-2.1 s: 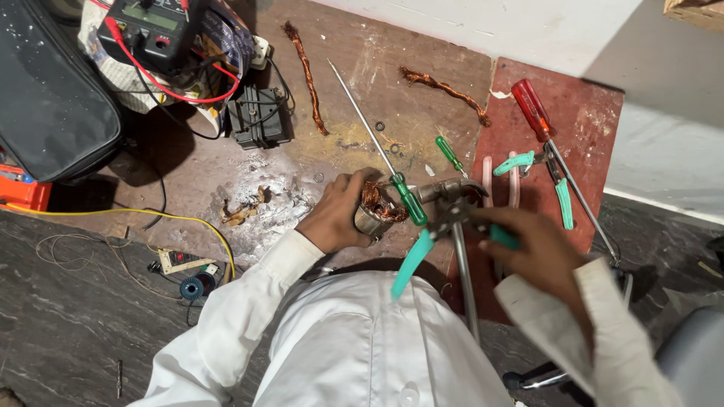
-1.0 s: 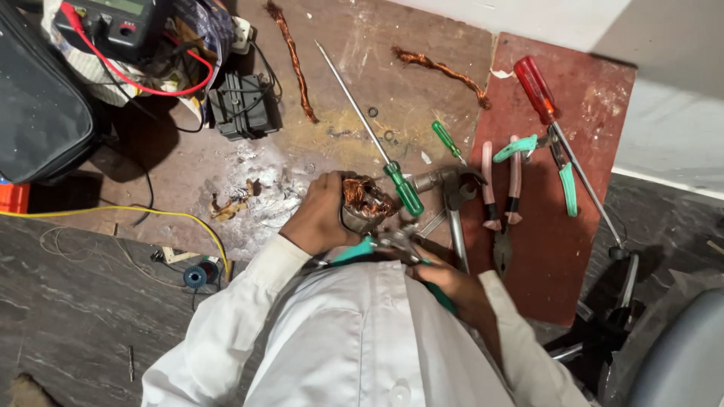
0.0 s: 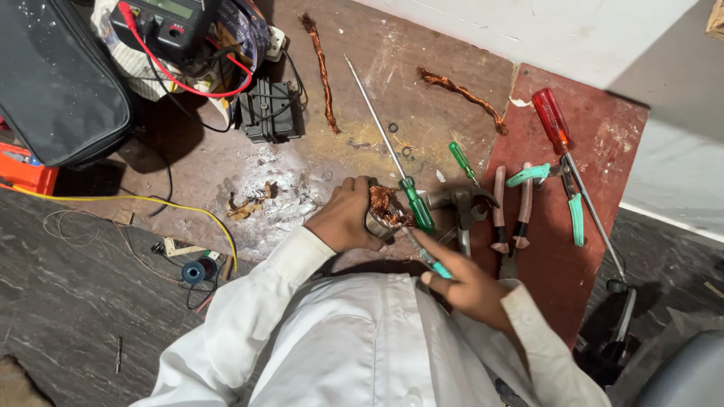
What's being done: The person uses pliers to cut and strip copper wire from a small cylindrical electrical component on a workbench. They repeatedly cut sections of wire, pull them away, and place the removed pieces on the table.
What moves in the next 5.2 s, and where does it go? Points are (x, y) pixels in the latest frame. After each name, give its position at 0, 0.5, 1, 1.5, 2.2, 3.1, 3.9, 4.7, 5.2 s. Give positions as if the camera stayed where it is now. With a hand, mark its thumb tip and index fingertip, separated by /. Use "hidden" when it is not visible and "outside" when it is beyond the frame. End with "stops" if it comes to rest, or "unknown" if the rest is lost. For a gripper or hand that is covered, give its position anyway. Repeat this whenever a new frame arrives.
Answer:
teal-handled wire cutter pliers: (423, 254) (437, 249) (418, 254) (418, 250) (404, 243) (401, 236) (407, 237) (403, 230) (403, 225)
cylindrical motor stator with copper windings: (386, 211) (390, 213) (398, 212) (399, 214) (393, 216) (379, 208) (389, 204) (383, 194) (386, 192)
left hand: (376, 251)/(364, 185) (381, 250)/(371, 190) (386, 251)/(378, 192) (386, 250)/(382, 190) (381, 254)/(377, 193) (379, 246)/(363, 179) (379, 246)/(371, 180) (376, 233)/(366, 175) (377, 232)/(366, 178)
right hand: (424, 276)/(411, 229) (439, 286)/(431, 243) (431, 286)/(408, 263) (431, 267)/(417, 267) (410, 260)/(406, 255) (404, 258)/(402, 217) (406, 249)/(406, 244) (402, 245)/(407, 219) (398, 243)/(405, 220)

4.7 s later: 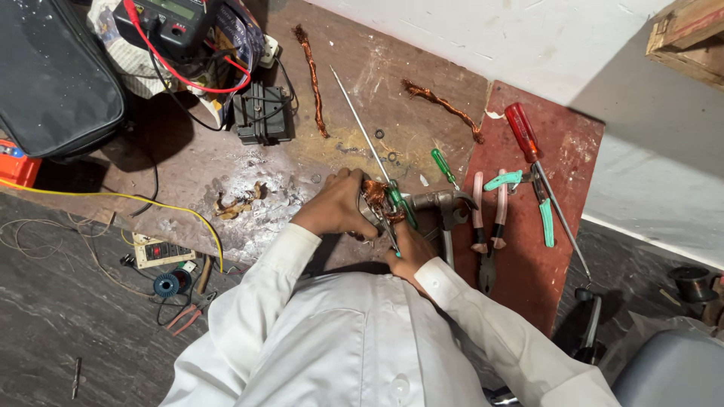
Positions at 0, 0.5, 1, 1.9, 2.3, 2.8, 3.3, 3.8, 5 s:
cylindrical motor stator with copper windings: (374, 201) (378, 200) (380, 203) (387, 205) (389, 204) (388, 208) (388, 211) (391, 211) (387, 206)
left hand: (368, 237)/(359, 184) (368, 236)/(359, 187) (368, 242)/(370, 168) (378, 246)/(375, 177) (382, 247)/(375, 175) (374, 248)/(379, 182) (372, 250)/(380, 183) (375, 251)/(385, 183) (377, 248)/(376, 178)
right hand: (390, 252)/(394, 228) (387, 248)/(393, 228) (387, 259)/(399, 239) (399, 253)/(393, 247) (388, 247)/(399, 243) (394, 263)/(387, 250) (392, 272)/(403, 261) (394, 258)/(391, 269) (385, 257)/(392, 247)

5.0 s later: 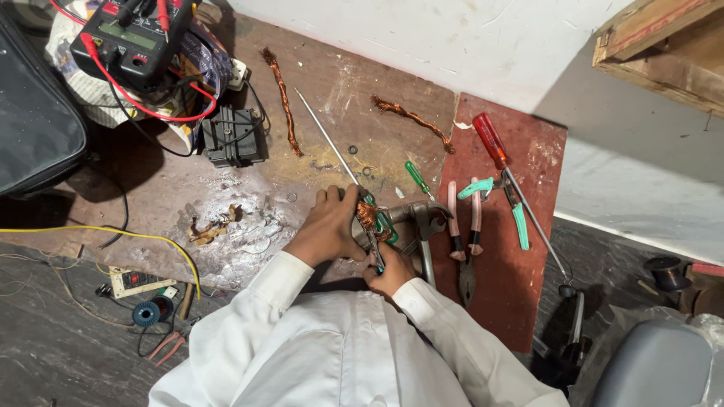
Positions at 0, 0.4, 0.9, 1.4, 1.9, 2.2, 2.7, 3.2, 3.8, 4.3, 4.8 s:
teal-handled wire cutter pliers: (377, 256) (380, 259) (379, 257) (377, 257) (376, 255) (378, 255) (383, 258) (386, 188) (388, 196) stops
cylindrical motor stator with copper windings: (366, 220) (366, 221) (367, 222) (366, 221) (366, 221) (366, 220) (357, 213) (351, 214) stops
left hand: (360, 264)/(354, 193) (359, 261)/(355, 194) (357, 264)/(356, 194) (356, 262)/(356, 196) (359, 262)/(356, 195) (356, 261)/(355, 193) (354, 247)/(338, 176) (346, 246)/(334, 191) (347, 247)/(331, 189) (350, 244)/(325, 183) (349, 245)/(328, 190)
right hand: (370, 271)/(376, 259) (379, 277)/(371, 266) (377, 272)/(374, 266) (375, 274)/(374, 265) (376, 273)/(373, 263) (379, 279)/(372, 262) (382, 278)/(375, 260) (386, 213)/(371, 178) (362, 223)/(363, 207) (380, 209)/(380, 207) (365, 223)/(365, 213)

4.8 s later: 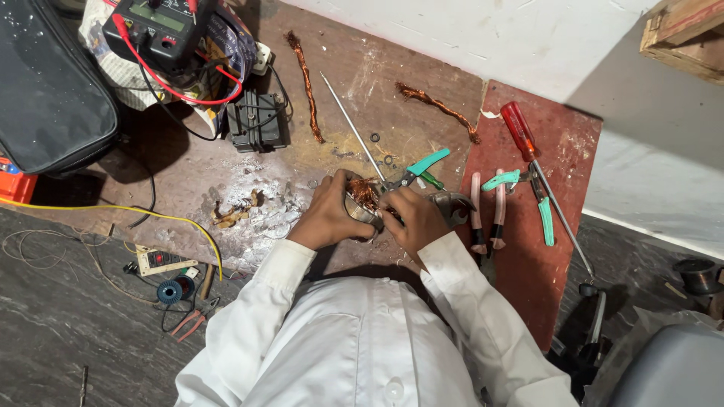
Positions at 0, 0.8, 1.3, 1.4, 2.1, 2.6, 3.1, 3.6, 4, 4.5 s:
cylindrical motor stator with copper windings: (364, 200) (365, 209) (364, 215) (363, 215) (367, 224) (374, 221) (376, 227) (374, 220) (368, 218) (368, 217)
left hand: (367, 234)/(347, 178) (370, 241)/(354, 187) (370, 247)/(352, 192) (370, 250)/(353, 193) (371, 255)/(356, 198) (364, 238)/(367, 208) (354, 231)/(370, 218) (358, 233)/(370, 214) (356, 235)/(371, 213) (352, 238)/(368, 213)
right hand: (383, 212)/(384, 202) (386, 218)/(386, 207) (389, 227)/(384, 220) (388, 231)/(381, 225) (387, 239)/(387, 233) (385, 253)/(377, 229) (392, 237)/(381, 228) (373, 242)/(376, 237) stops

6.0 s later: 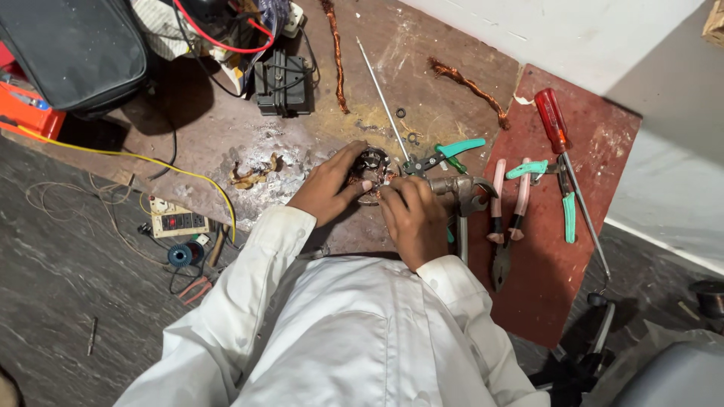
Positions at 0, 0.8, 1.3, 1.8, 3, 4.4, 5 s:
teal-handled wire cutter pliers: (428, 164) (428, 164) (428, 164) (428, 164) (417, 170) (420, 228) (423, 215)
cylindrical motor stator with copper windings: (373, 177) (374, 178) (376, 182) (376, 178) (389, 203) (387, 191) (392, 190)
left hand: (368, 183)/(363, 143) (369, 174)/(376, 139) (373, 189)/(375, 176) (380, 184)/(380, 175) (369, 229)/(407, 202) (401, 185)/(416, 172) (410, 177)/(415, 165)
right hand: (383, 204)/(385, 193) (388, 183)/(390, 181) (392, 179)/(392, 173) (400, 187)/(397, 180) (439, 163)/(434, 147) (421, 259)/(426, 206) (418, 242)/(438, 211)

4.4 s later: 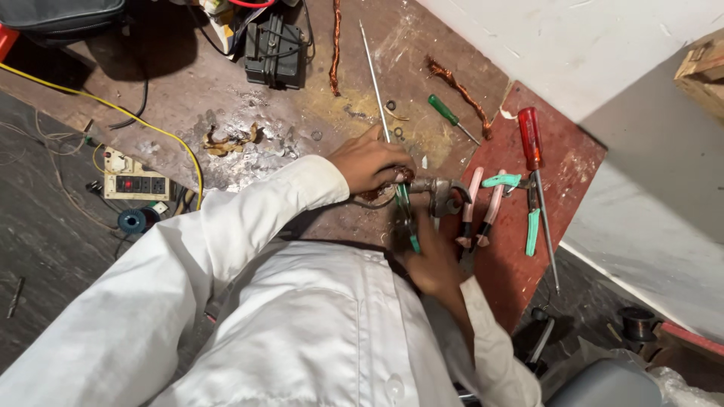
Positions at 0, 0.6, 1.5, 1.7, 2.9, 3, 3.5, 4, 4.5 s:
teal-handled wire cutter pliers: (407, 224) (411, 212) (409, 206) (404, 203) (405, 194) (405, 194) (404, 193) (403, 202) (407, 189)
left hand: (393, 180)/(409, 169) (403, 173)/(409, 162) (399, 169)/(393, 155) (395, 154)/(387, 151) (387, 169)/(387, 147) (384, 168)/(384, 154) (385, 165)/(388, 150) (383, 162)/(388, 146) (382, 165)/(395, 151)
right hand: (404, 255)/(413, 205) (401, 239)/(424, 210) (403, 227)/(425, 210) (395, 231)/(418, 209) (391, 224)/(420, 209) (394, 224)/(424, 207) (407, 221)/(418, 212) (410, 218)/(414, 210) (414, 210)/(418, 214)

